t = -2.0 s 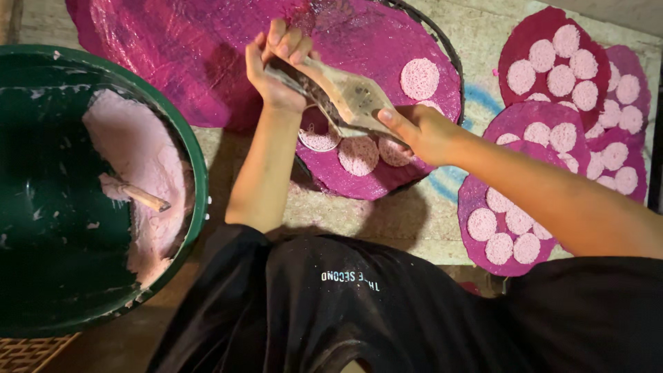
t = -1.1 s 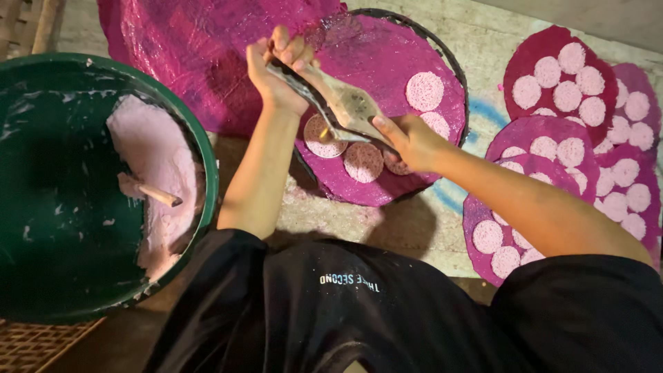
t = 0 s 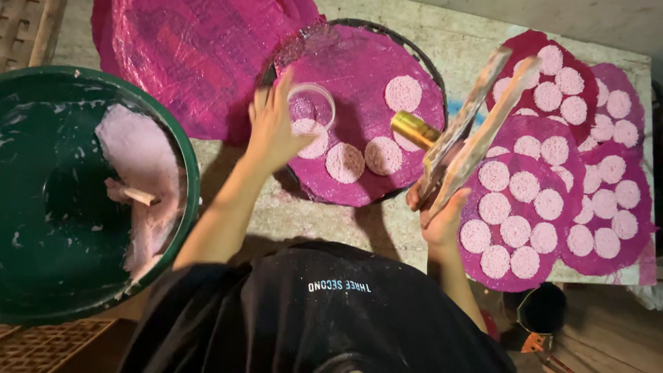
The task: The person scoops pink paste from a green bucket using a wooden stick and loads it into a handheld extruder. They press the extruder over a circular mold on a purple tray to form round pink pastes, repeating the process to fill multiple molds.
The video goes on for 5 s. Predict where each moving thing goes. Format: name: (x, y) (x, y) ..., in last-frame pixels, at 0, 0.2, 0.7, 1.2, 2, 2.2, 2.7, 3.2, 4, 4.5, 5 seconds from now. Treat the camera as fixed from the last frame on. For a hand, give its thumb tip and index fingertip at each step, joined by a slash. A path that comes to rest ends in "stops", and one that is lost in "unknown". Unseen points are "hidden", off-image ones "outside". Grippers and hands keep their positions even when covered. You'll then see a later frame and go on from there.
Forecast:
wooden extruder base with brass barrel: (435, 145) (416, 142) (254, 351) outside outside outside outside outside outside outside outside
wooden extruder plunger: (477, 147) (456, 140) (316, 368) (187, 321) outside outside outside outside outside outside outside
wooden scooping stick: (138, 196) (138, 196) (138, 196) (138, 196) (85, 184) (42, 209) outside (42, 160) (124, 192) (90, 180) (108, 173)
white ring mold: (310, 108) (328, 97) (303, 90) stops
left hand: (319, 139)/(287, 67) (357, 140)/(347, 47) (284, 333)/(297, 302) outside/(72, 330) outside (22, 245)/outside outside outside outside outside outside
right hand: (471, 194)/(421, 179) (418, 193)/(405, 188) (370, 365)/(350, 300) (229, 300)/(229, 269) (88, 193)/(75, 185) (13, 248)/outside (59, 231)/outside (96, 207)/(88, 221) (116, 230)/(131, 243) (74, 233)/(43, 210) (93, 220)/(69, 203)

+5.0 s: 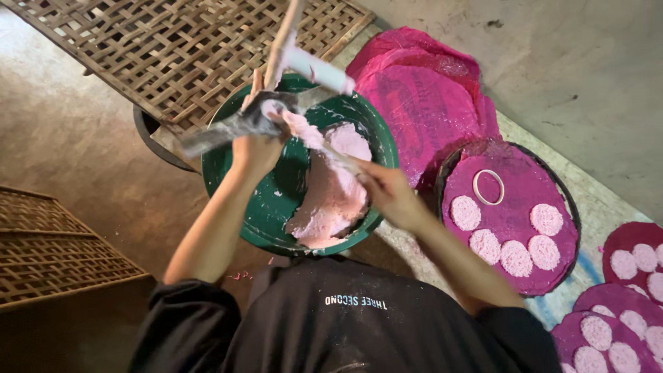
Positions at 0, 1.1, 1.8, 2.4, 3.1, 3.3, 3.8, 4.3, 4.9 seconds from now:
wooden extruder base with brass barrel: (261, 119) (218, 118) (377, 218) (453, 251) (559, 268) (566, 267) (555, 254) (509, 232) (483, 207)
wooden extruder plunger: (292, 57) (247, 72) (504, 193) (495, 265) (602, 303) (608, 306) (594, 288) (552, 233) (513, 203)
wooden scooping stick: (331, 153) (337, 139) (327, 156) stops
white ring mold: (489, 188) (489, 188) (489, 188) (489, 188) (489, 188) (489, 188) (478, 205) (509, 195) (509, 195)
round tray with purple sheet: (508, 218) (508, 218) (508, 218) (508, 218) (478, 209) (497, 212) (505, 211) stops
left hand: (293, 123)/(261, 72) (251, 124)/(246, 109) (388, 234)/(391, 216) (473, 290)/(476, 278) (427, 182)/(419, 167) (427, 209)/(417, 179) (452, 221)/(460, 211) (510, 165)/(534, 165) (467, 137)/(478, 142)
right hand: (358, 175)/(345, 157) (375, 156)/(370, 149) (519, 200)/(531, 144) (486, 289)/(526, 243) (559, 326)/(534, 289) (563, 321)/(543, 284) (556, 304)/(539, 273) (567, 267)/(510, 273) (540, 226)/(503, 251)

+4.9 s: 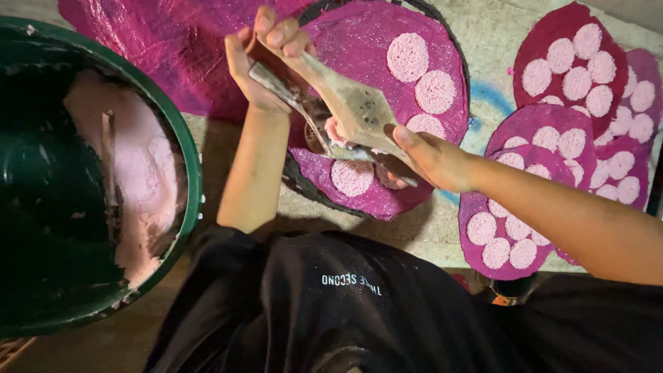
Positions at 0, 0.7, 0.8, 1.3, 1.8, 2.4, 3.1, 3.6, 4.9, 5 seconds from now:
wooden extruder base with brass barrel: (323, 137) (317, 122) (316, 127) (329, 108) (392, 102) (499, 124) (398, 128) (388, 124) (393, 91) (395, 86)
wooden extruder plunger: (358, 108) (348, 100) (352, 107) (358, 92) (449, 113) (552, 149) (430, 109) (409, 106) (421, 85) (425, 85)
white ring mold: (319, 137) (319, 137) (319, 137) (319, 137) (324, 135) (387, 109) (384, 123) stops
left hand: (242, 35)/(261, 36) (221, 15)/(257, 24) (243, 21)/(267, 31) (252, 9)/(272, 20) (319, 162)/(317, 90) (375, 137)/(384, 72) (330, 22)/(362, 43) (317, 39)/(339, 63) (335, 11)/(380, 33) (357, 65)/(373, 76)
right hand: (402, 127)/(381, 164) (384, 123)/(370, 154) (389, 123)/(380, 162) (387, 113)/(378, 137) (466, 175)/(414, 143) (551, 202)/(491, 145) (460, 120)/(443, 157) (442, 116)/(445, 152) (457, 101)/(448, 132) (463, 106)/(453, 134)

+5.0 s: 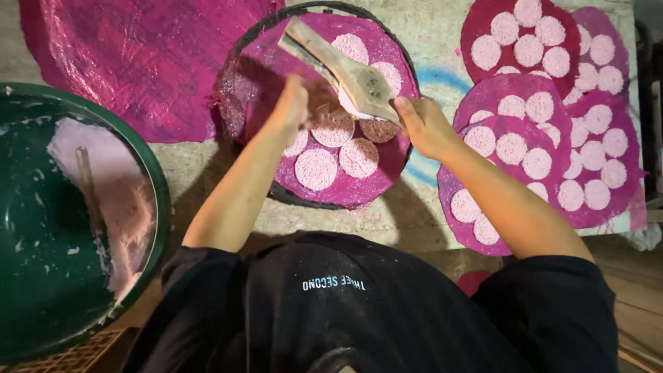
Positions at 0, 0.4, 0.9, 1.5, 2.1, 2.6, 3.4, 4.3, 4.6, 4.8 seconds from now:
wooden extruder base with brass barrel: (337, 91) (397, 99) (447, 131) (446, 131) (454, 136) (341, 262) outside outside outside outside
wooden extruder plunger: (365, 85) (423, 100) (477, 136) (477, 134) (486, 135) (375, 236) outside outside outside outside
wooden scooping stick: (90, 195) (90, 195) (90, 195) (90, 195) (90, 195) (90, 195) (90, 195) (62, 260) outside (8, 107)
white ring mold: (333, 124) (334, 122) (334, 126) (330, 124) (326, 120) (301, 54) stops
left hand: (301, 79)/(322, 85) (322, 139)/(329, 119) (319, 155)/(327, 128) (335, 150)/(329, 98) (337, 142)/(324, 81) (358, 281)/(392, 222) outside outside outside outside
right hand: (400, 98)/(404, 126) (443, 128)/(415, 143) (481, 174)/(441, 176) (478, 174)/(439, 175) (482, 178)/(442, 180) (398, 270)/(418, 233) outside (49, 251)/(26, 252) outside outside/(1, 113)

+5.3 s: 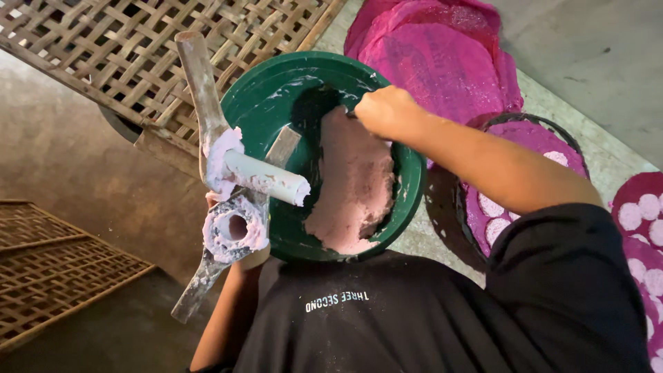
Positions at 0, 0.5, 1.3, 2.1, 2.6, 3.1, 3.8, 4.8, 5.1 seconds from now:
wooden extruder base with brass barrel: (234, 230) (238, 221) (314, 211) (288, 212) (293, 207) (276, 169) (300, 167) (232, 158) (381, 244)
wooden extruder plunger: (233, 166) (239, 153) (371, 147) (350, 141) (347, 136) (303, 84) (319, 67) (267, 84) (497, 220)
wooden scooping stick: (352, 112) (359, 134) (373, 181) (356, 212) (348, 203) (326, 179) (361, 163) (371, 218) (371, 202)
left hand: (272, 219)/(268, 214) (269, 212)/(262, 204) (329, 207)/(325, 163) (327, 202)/(312, 153) (323, 203)/(305, 149) (309, 147)/(272, 99) (318, 135)/(272, 87) (274, 179)/(256, 143) (393, 272)/(411, 238)
right hand: (374, 121)/(372, 120) (364, 183)/(368, 181) (415, 194)/(415, 188) (399, 241)/(399, 232) (395, 236)/(397, 225) (370, 223)/(357, 191) (383, 204)/(373, 176) (402, 219)/(391, 191) (554, 248)/(537, 128)

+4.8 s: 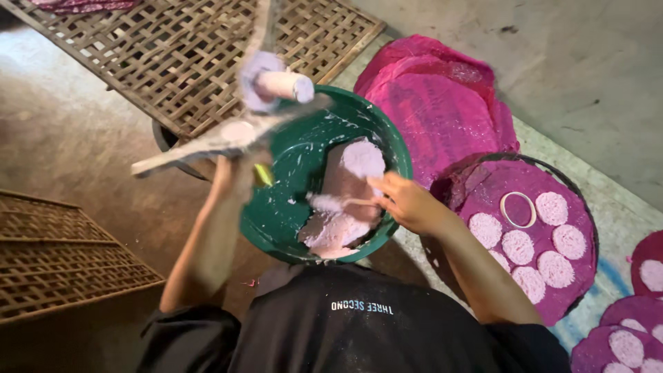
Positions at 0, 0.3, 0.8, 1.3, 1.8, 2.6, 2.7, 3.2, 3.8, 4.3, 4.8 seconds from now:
wooden extruder base with brass barrel: (236, 137) (349, 208) (369, 241) (497, 246) (575, 281) (566, 281) (558, 271) (525, 240) (504, 208) (513, 200) (509, 208)
wooden extruder plunger: (267, 81) (420, 157) (418, 242) (539, 264) (618, 325) (610, 325) (596, 307) (576, 247) (530, 208) (538, 205) (535, 212)
wooden scooping stick: (352, 202) (352, 188) (352, 165) stops
white ring mold: (518, 209) (518, 209) (518, 209) (518, 209) (518, 209) (494, 212) (498, 212) (510, 213) stops
round tray with purple sheet: (520, 236) (520, 236) (520, 236) (520, 236) (501, 217) (532, 216) stops
left hand: (268, 157)/(257, 128) (359, 232)/(376, 205) (400, 266)/(409, 248) (450, 220)/(463, 208) (412, 196)/(411, 181) (465, 232)/(473, 189) (482, 231)/(484, 187) (526, 175)/(545, 170) (483, 136)/(494, 140) (496, 135)/(507, 142) (493, 144)/(503, 149)
right hand: (375, 198)/(368, 176) (452, 165)/(448, 89) (405, 272)/(418, 246) (519, 327)/(499, 275) (566, 344)/(550, 299) (556, 331)/(538, 302) (558, 332)/(534, 295) (591, 278)/(531, 286) (559, 231)/(527, 269) (557, 227)/(536, 248) (559, 228)/(530, 250)

